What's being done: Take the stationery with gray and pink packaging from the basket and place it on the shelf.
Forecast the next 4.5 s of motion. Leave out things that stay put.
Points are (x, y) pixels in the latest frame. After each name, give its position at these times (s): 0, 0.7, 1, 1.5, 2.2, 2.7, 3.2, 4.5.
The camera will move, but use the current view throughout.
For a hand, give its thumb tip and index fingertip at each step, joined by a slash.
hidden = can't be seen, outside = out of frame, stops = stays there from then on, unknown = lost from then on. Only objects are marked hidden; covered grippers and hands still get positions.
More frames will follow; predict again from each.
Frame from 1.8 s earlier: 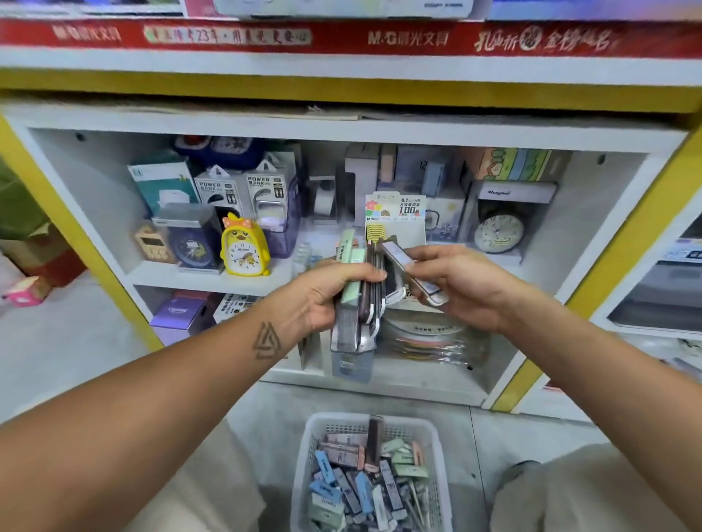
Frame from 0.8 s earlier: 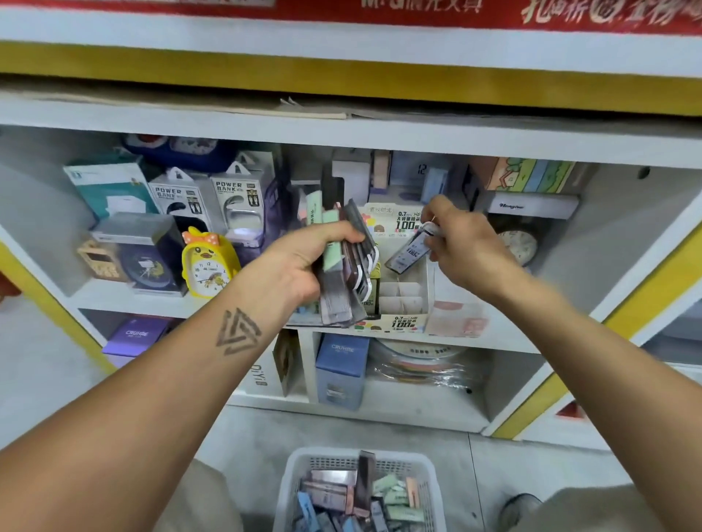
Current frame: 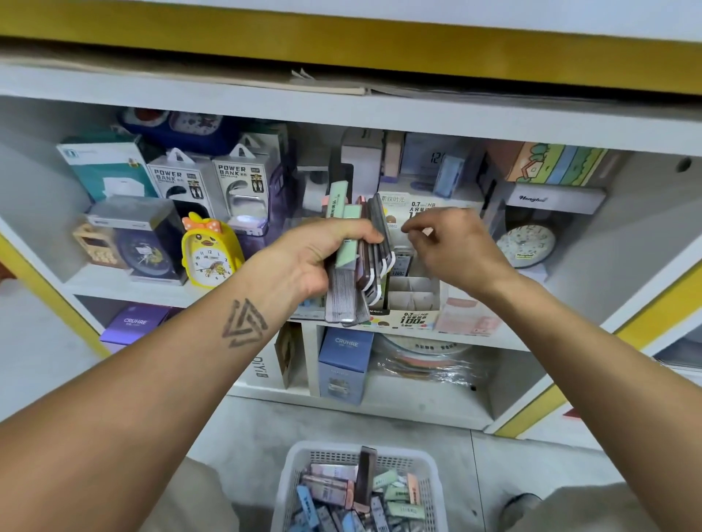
gray lead case with white cap: hidden (425, 214) (427, 226) (409, 248) hidden hidden (402, 257) hidden
gray lead case with white cap: hidden hidden hidden hidden (384, 245) (399, 234) (420, 218) hidden
right hand: (412, 226)/(400, 229) (427, 243)/(425, 223) (422, 233)/(421, 226) (420, 240)/(412, 230) (383, 240)/(385, 225) (412, 245)/(400, 228) (422, 227)/(425, 212) (373, 241)/(383, 239)

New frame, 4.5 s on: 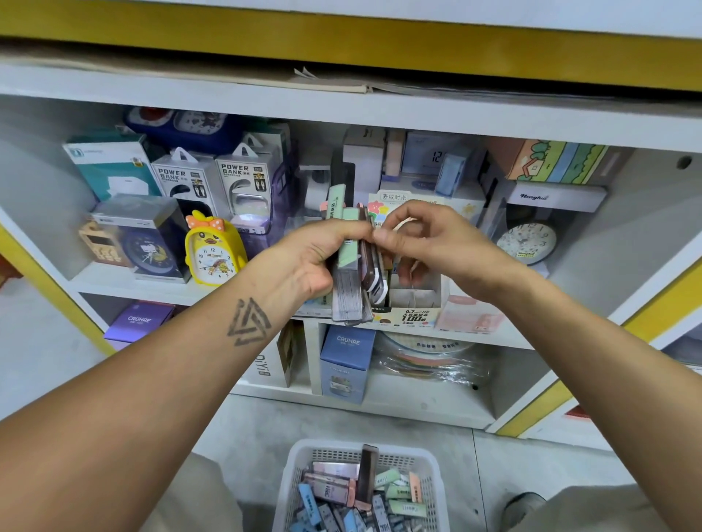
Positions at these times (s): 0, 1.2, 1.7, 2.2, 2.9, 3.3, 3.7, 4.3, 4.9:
bunch of pencil lead cases and erasers: (355, 272) (355, 269) (351, 272) (357, 275) (357, 275) (357, 274) (347, 273) (352, 279) (337, 275)
gray lead case with white cap: (376, 269) (420, 221) (406, 245) (403, 265) hidden hidden hidden hidden hidden
gray lead case with white cap: hidden hidden hidden hidden (378, 264) (383, 257) (426, 238) (404, 266) (404, 266)
left hand: (382, 248)/(385, 240) (379, 242)/(382, 240) (376, 244)/(377, 241) (385, 251)/(389, 245) (381, 243)/(387, 240) (383, 240)/(386, 243) (379, 248)/(376, 245) (398, 245)/(401, 247) (368, 253)/(370, 252)
right hand: (375, 238)/(385, 236) (424, 224)/(425, 209) (412, 233)/(409, 216) (417, 248)/(403, 245) (385, 280)/(365, 249) (390, 263)/(384, 240) (427, 220)/(432, 202) (402, 245)/(389, 212) (424, 211)/(419, 194)

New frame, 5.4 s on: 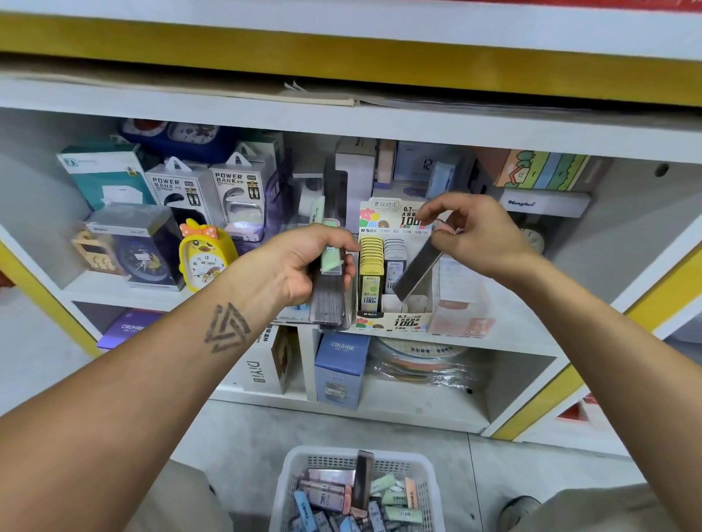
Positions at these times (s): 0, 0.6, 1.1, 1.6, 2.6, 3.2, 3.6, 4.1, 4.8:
bunch of pencil lead cases and erasers: (329, 282) (338, 285) (342, 289) (348, 296) (323, 268) (271, 268) (239, 279) (245, 289) (284, 304)
green eraser: (318, 212) (331, 215) (336, 217) (359, 219) (387, 230) (335, 256) (318, 259) (317, 283) hidden
green eraser: (330, 250) (342, 255) (347, 258) (357, 263) (322, 235) (267, 233) (238, 244) (246, 252) (288, 275)
left hand: (357, 259)/(351, 252) (371, 263)/(363, 255) (377, 266)/(369, 261) (388, 277)/(385, 268) (360, 240)/(355, 234) (305, 239)/(299, 232) (271, 254)/(266, 247) (278, 262)/(271, 252) (329, 277)/(326, 264)
right hand: (432, 233)/(419, 225) (418, 235)/(421, 226) (423, 232)/(423, 225) (402, 235)/(396, 234) (402, 233)/(407, 220) (329, 260)/(316, 231) (329, 238)/(323, 238) (324, 271)/(323, 271) (291, 232)/(303, 247)

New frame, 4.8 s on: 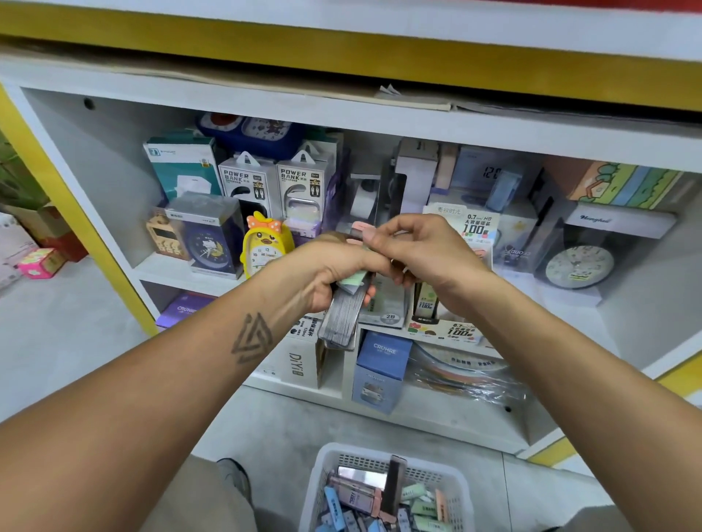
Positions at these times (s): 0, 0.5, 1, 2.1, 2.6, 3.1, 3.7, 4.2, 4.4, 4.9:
bunch of pencil lead cases and erasers: (347, 302) (351, 285) (330, 273) (318, 282) (318, 284) (340, 298) (410, 310) (411, 307) (409, 307) (415, 279)
green eraser: (354, 274) (397, 257) (394, 247) (377, 280) (376, 280) hidden hidden hidden hidden hidden
pink lead case: hidden hidden hidden hidden hidden (349, 281) (491, 256) (485, 263) (483, 267) hidden
left hand: (395, 279)/(389, 266) (394, 266)/(384, 255) (363, 241)/(356, 238) (348, 257)/(341, 249) (348, 258)/(342, 251) (382, 281)/(384, 267) (448, 293)/(452, 282) (455, 285)/(454, 279) (452, 284)/(451, 278) (432, 239)/(426, 234)
right hand: (364, 232)/(372, 248) (422, 233)/(414, 227) (393, 247)/(386, 223) (383, 270)/(380, 272) (387, 271)/(382, 275) (381, 231)/(376, 240) (516, 230)/(522, 223) (497, 240)/(485, 240) (483, 246)/(484, 240) (439, 255)/(441, 276)

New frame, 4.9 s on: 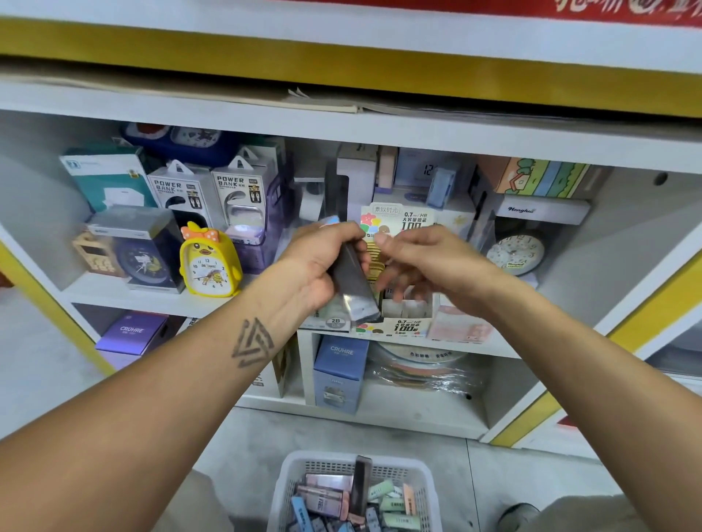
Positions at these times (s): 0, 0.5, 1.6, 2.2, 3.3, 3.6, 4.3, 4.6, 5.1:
bunch of pencil lead cases and erasers: (352, 280) (357, 251) (365, 273) (366, 285) hidden hidden hidden hidden hidden
pink lead case: hidden (366, 257) (429, 251) (417, 265) hidden hidden hidden hidden hidden
pink lead case: hidden hidden (369, 260) (384, 269) (418, 277) (417, 278) hidden hidden hidden
pink lead case: hidden hidden (359, 284) (352, 291) (373, 273) (386, 274) (421, 276) (416, 278) (416, 278)
blue eraser: (330, 223) (355, 264) hidden hidden (355, 257) (367, 263) (357, 253) (364, 250) (322, 245)
left hand: (366, 239)/(358, 235) (380, 237)/(369, 232) (370, 256)/(381, 254) (384, 271)/(395, 261) (373, 256)/(381, 253) (392, 262)/(399, 261) (365, 246)/(369, 246) (364, 257)/(371, 252) (319, 259)/(325, 250)
right hand: (369, 254)/(376, 274) (375, 278)/(380, 259) (436, 230)/(440, 223) (428, 244)/(420, 245) (417, 264)/(415, 260) (403, 235)/(401, 235) (420, 254)/(419, 251) (412, 236)/(407, 237) (332, 229)/(333, 241)

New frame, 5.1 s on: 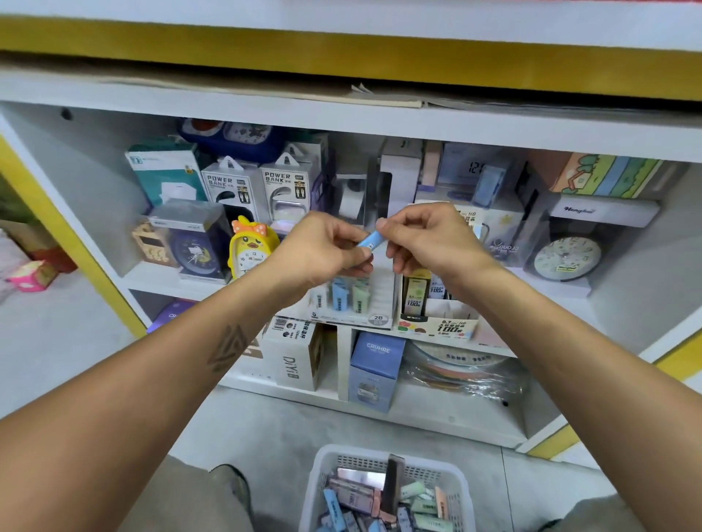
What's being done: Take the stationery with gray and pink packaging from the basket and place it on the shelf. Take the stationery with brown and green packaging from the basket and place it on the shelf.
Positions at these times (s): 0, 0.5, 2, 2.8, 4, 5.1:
blue eraser: (371, 241) (354, 252) hidden hidden hidden hidden
bunch of pink and brown lead cases: hidden hidden (349, 518) (378, 496) (369, 504) (370, 514)
left hand: (367, 255)/(373, 247) (298, 292)/(327, 260) (312, 303)/(327, 300) (333, 527)/(349, 489) (393, 510)/(382, 504) (354, 527)/(356, 517)
right hand: (381, 226)/(382, 238) (373, 238)/(363, 231) (368, 291)/(347, 298) (389, 509)/(399, 497) (371, 524)/(369, 523) outside/(426, 523)

